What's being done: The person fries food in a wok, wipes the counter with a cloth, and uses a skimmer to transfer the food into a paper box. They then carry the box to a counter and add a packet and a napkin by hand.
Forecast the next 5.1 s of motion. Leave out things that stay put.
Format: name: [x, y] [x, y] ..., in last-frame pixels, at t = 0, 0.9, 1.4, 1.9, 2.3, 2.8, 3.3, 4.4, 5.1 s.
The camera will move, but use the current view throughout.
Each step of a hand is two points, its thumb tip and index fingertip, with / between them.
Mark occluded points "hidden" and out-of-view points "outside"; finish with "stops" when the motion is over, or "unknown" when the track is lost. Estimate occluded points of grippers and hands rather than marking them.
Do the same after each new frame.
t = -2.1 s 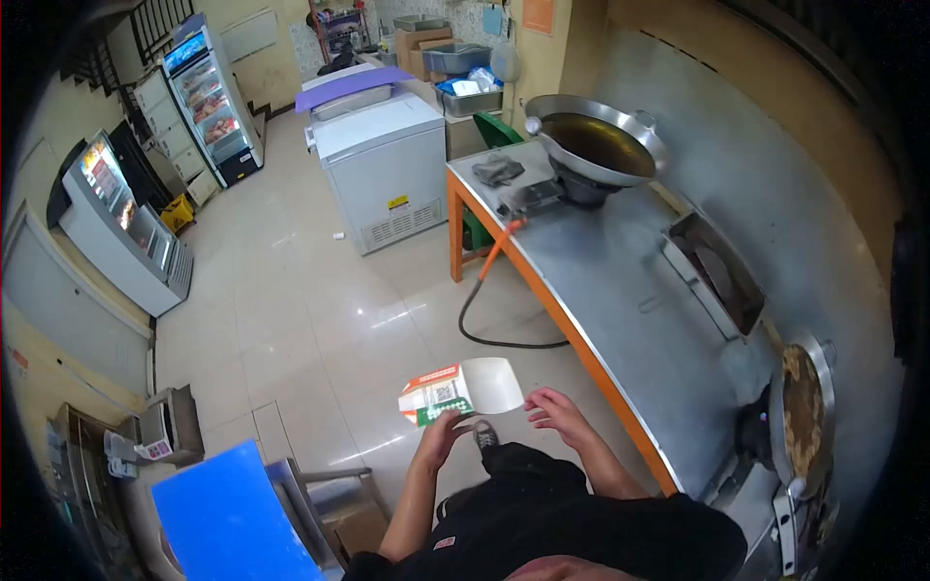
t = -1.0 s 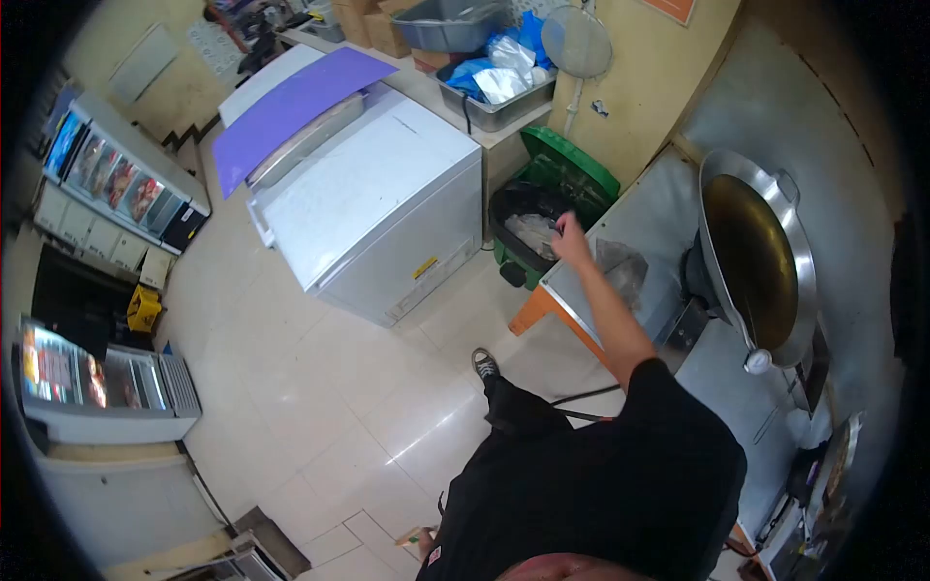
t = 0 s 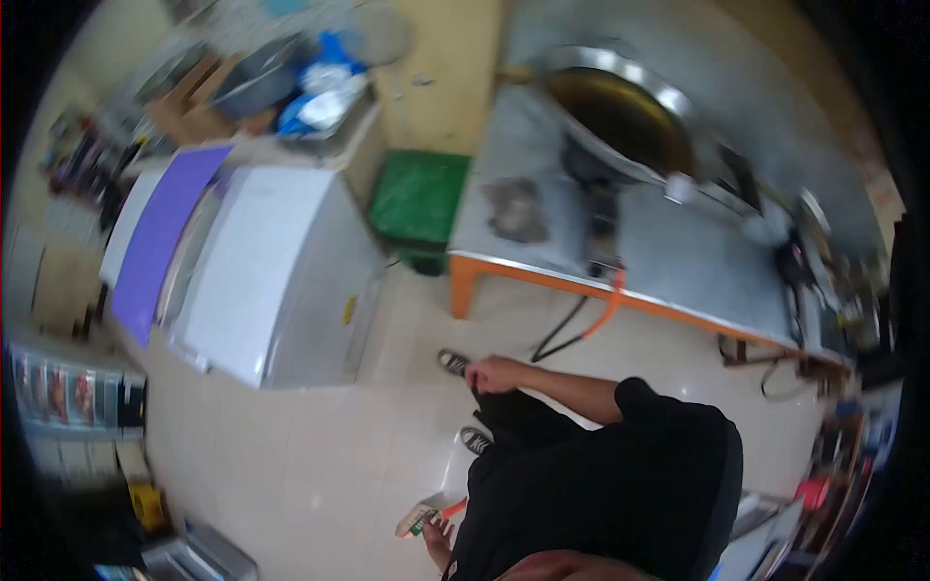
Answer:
printed paper takeout box: [427, 517] [594, 421] [618, 386] [643, 372] [651, 384] [671, 368] [661, 367] [661, 382] [667, 379]
wire skimmer with wooden handle: hidden [860, 286] [836, 253] [843, 260] [848, 263] [854, 257] [854, 260] [857, 244] [853, 249]
left hand: [423, 512]/[430, 510] [600, 422]/[590, 424] [625, 388]/[615, 391] [649, 372]/[639, 376] [655, 389]/[653, 390] [679, 372]/[670, 373] [668, 368]/[657, 370] [668, 385]/[660, 388] [675, 384]/[666, 383]
right hand: [478, 384]/[473, 380] [848, 322]/[852, 316] [832, 263]/[835, 259] [880, 268]/[878, 267] [884, 281]/[883, 279] [887, 277]/[886, 281] [886, 271]/[884, 274] [872, 230]/[871, 237] [886, 258]/[885, 260]

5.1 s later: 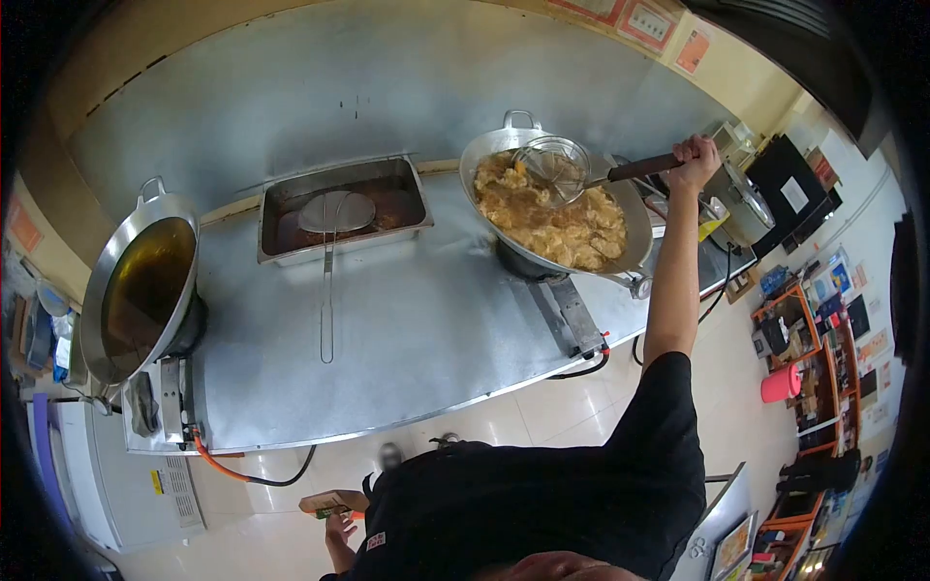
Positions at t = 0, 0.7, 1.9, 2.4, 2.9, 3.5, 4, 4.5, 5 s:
wire skimmer with wooden handle: [593, 180] [596, 165] [624, 165] [628, 201] [608, 170] [637, 170] [622, 171] [580, 157] [620, 186]
right hand: [701, 138]/[700, 144] [700, 134]/[703, 147] [626, 167]/[643, 173] [672, 151]/[680, 165] [679, 169]/[691, 186] [646, 155]/[658, 166] [626, 121]/[634, 132] [620, 122]/[635, 138] [630, 167]/[651, 176]

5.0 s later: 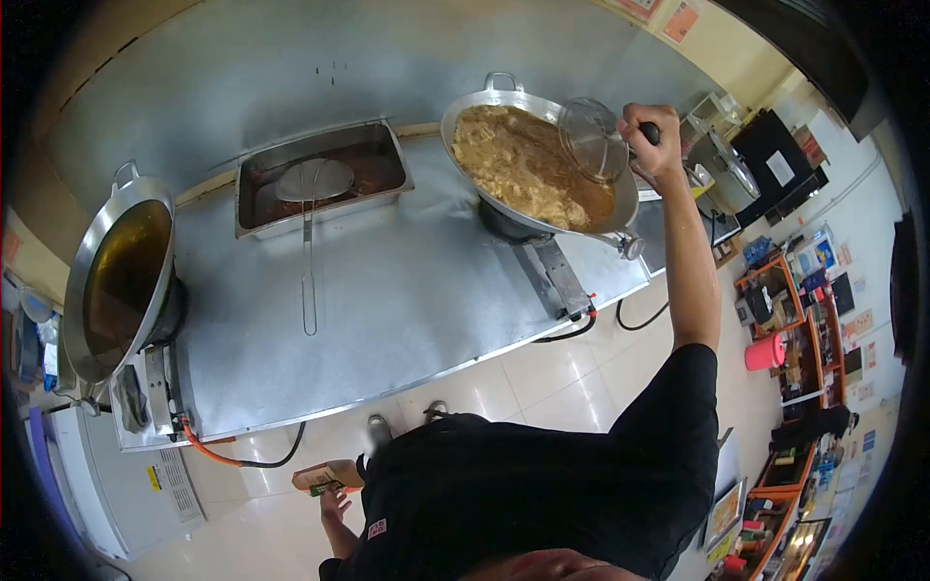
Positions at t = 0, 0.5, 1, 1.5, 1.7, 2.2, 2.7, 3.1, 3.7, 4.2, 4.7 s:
printed paper takeout box: [328, 476] [325, 476] [338, 491] [335, 488] [343, 498] [327, 472] [329, 481] [330, 487] [334, 488] [329, 483] [317, 479]
wire skimmer with wooden handle: [612, 141] [594, 182] [564, 141] [493, 102] [475, 108] [503, 77] [510, 136] [503, 120] [583, 104] [566, 120] [449, 123]
left hand: [329, 484]/[335, 483] [325, 486]/[330, 482] [340, 497]/[345, 494] [338, 495]/[342, 494] [346, 502]/[349, 498] [329, 480]/[332, 478] [332, 491]/[336, 486] [334, 495]/[337, 492] [338, 495]/[343, 492] [332, 490]/[335, 487] [318, 484]/[323, 483]
right hand: [623, 122]/[644, 132] [665, 58]/[663, 66] [672, 64]/[666, 63] [503, 62]/[518, 70] [496, 96]/[519, 102] [558, 101]/[590, 111] [567, 96]/[587, 112] [514, 84]/[531, 93] [589, 70]/[602, 86] [577, 78]/[587, 96] [537, 89]/[560, 108]

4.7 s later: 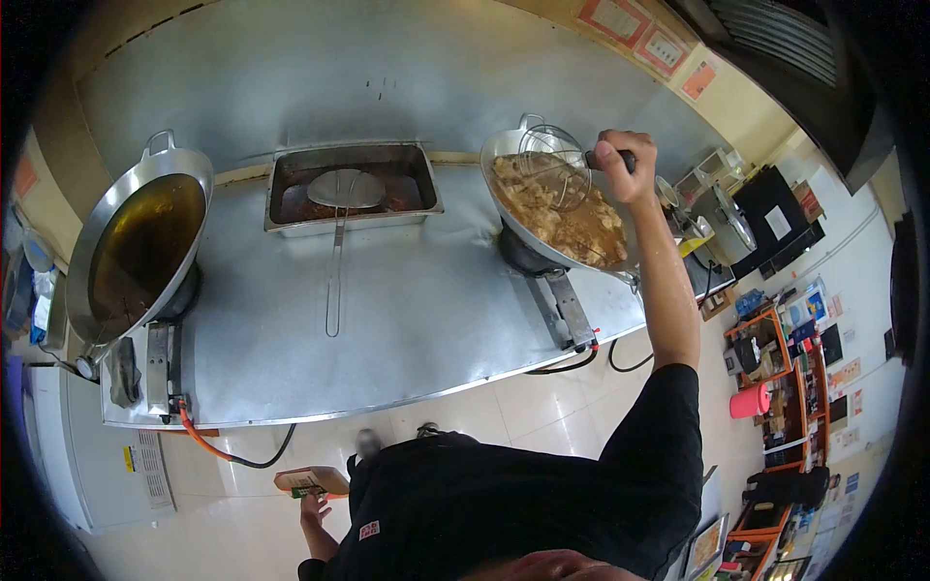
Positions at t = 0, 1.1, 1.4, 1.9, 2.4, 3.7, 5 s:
printed paper takeout box: [311, 482] [294, 494] [286, 485] [292, 495] [311, 538] [369, 526] [393, 564]
wire skimmer with wooden handle: [580, 163] [578, 137] [586, 149] [347, 152] [346, 209] [322, 303] [322, 303]
left hand: [312, 488]/[317, 487] [293, 499]/[299, 498] [284, 492]/[289, 491] [287, 503]/[294, 499] [312, 536]/[319, 535] [374, 539]/[365, 536] [406, 567]/[410, 565]
right hand: [602, 143]/[614, 160] [558, 81]/[572, 95] [576, 57]/[582, 77] [287, 238]/[290, 236] [305, 331]/[298, 320] [664, 311]/[679, 301] [578, 345]/[585, 340]

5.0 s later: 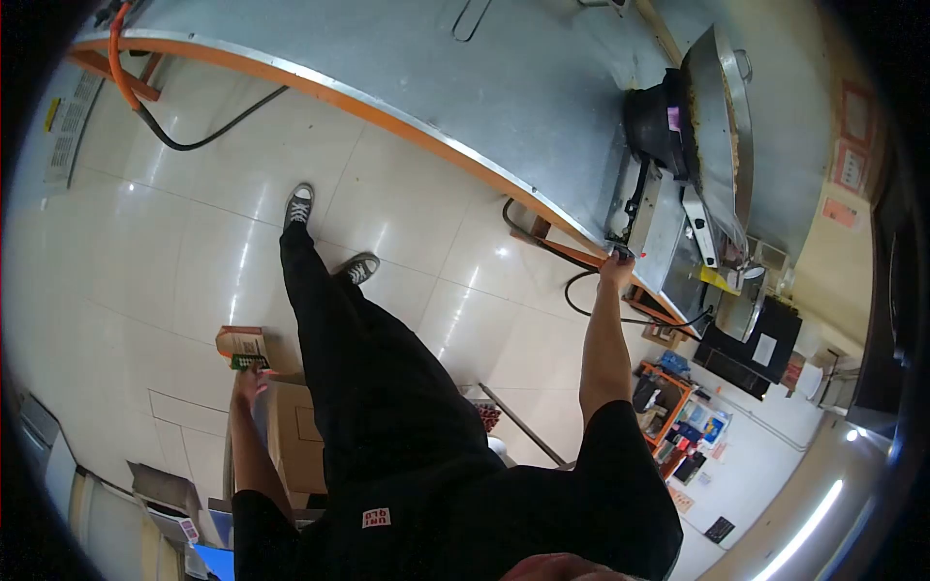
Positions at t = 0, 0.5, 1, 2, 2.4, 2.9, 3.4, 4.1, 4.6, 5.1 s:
printed paper takeout box: [243, 347] [242, 275] [364, 200] [374, 266] [363, 261] [302, 199] [202, 290] [225, 347] [206, 289] [301, 208]
left hand: [255, 361]/[261, 360] [234, 314]/[243, 298] [119, 122]/[140, 106] unknown
right hand: [615, 250]/[623, 252] [442, 280]/[428, 265] [419, 232]/[414, 231] [412, 309]/[408, 304] [410, 303]/[400, 300] [347, 257]/[331, 263] [624, 261]/[616, 259] [614, 251]/[624, 252] [430, 365]/[424, 366] [425, 405]/[416, 405]

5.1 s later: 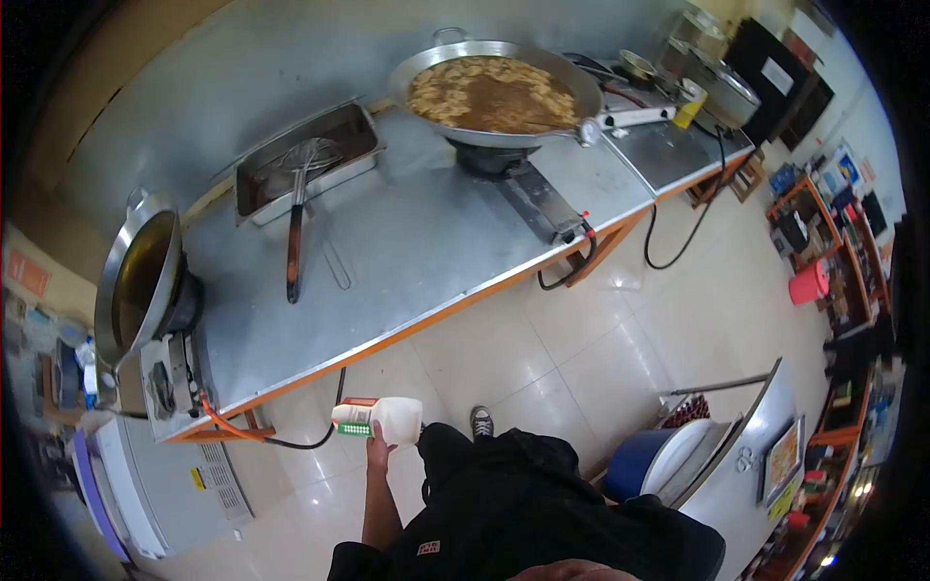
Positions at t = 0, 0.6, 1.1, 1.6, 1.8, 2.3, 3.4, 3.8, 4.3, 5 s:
printed paper takeout box: [376, 420] [364, 550] [292, 460] [411, 382] [518, 444] [651, 479] [703, 413] [630, 397] [645, 384] [401, 442]
yellow-green cloth: [785, 498] [785, 498] [785, 498] [785, 498] [785, 498] [785, 498] [785, 498] [785, 498] [734, 549] [587, 373]
left hand: [375, 424]/[382, 427] [359, 543]/[363, 541] [283, 468]/[296, 459] [394, 373]/[398, 362] [504, 426]/[509, 418] [446, 466]/[440, 466] [713, 400]/[699, 410] [645, 386]/[624, 394] [655, 375]/[639, 383] [388, 440]/[403, 434]
right hand: [575, 460]/[573, 465] [533, 415]/[538, 419] [451, 427]/[451, 437] [501, 474]/[504, 475] [531, 490]/[526, 476] [653, 505]/[637, 499] [793, 506]/[793, 504] [774, 506]/[778, 507] [739, 557]/[740, 556] [628, 361]/[606, 356]

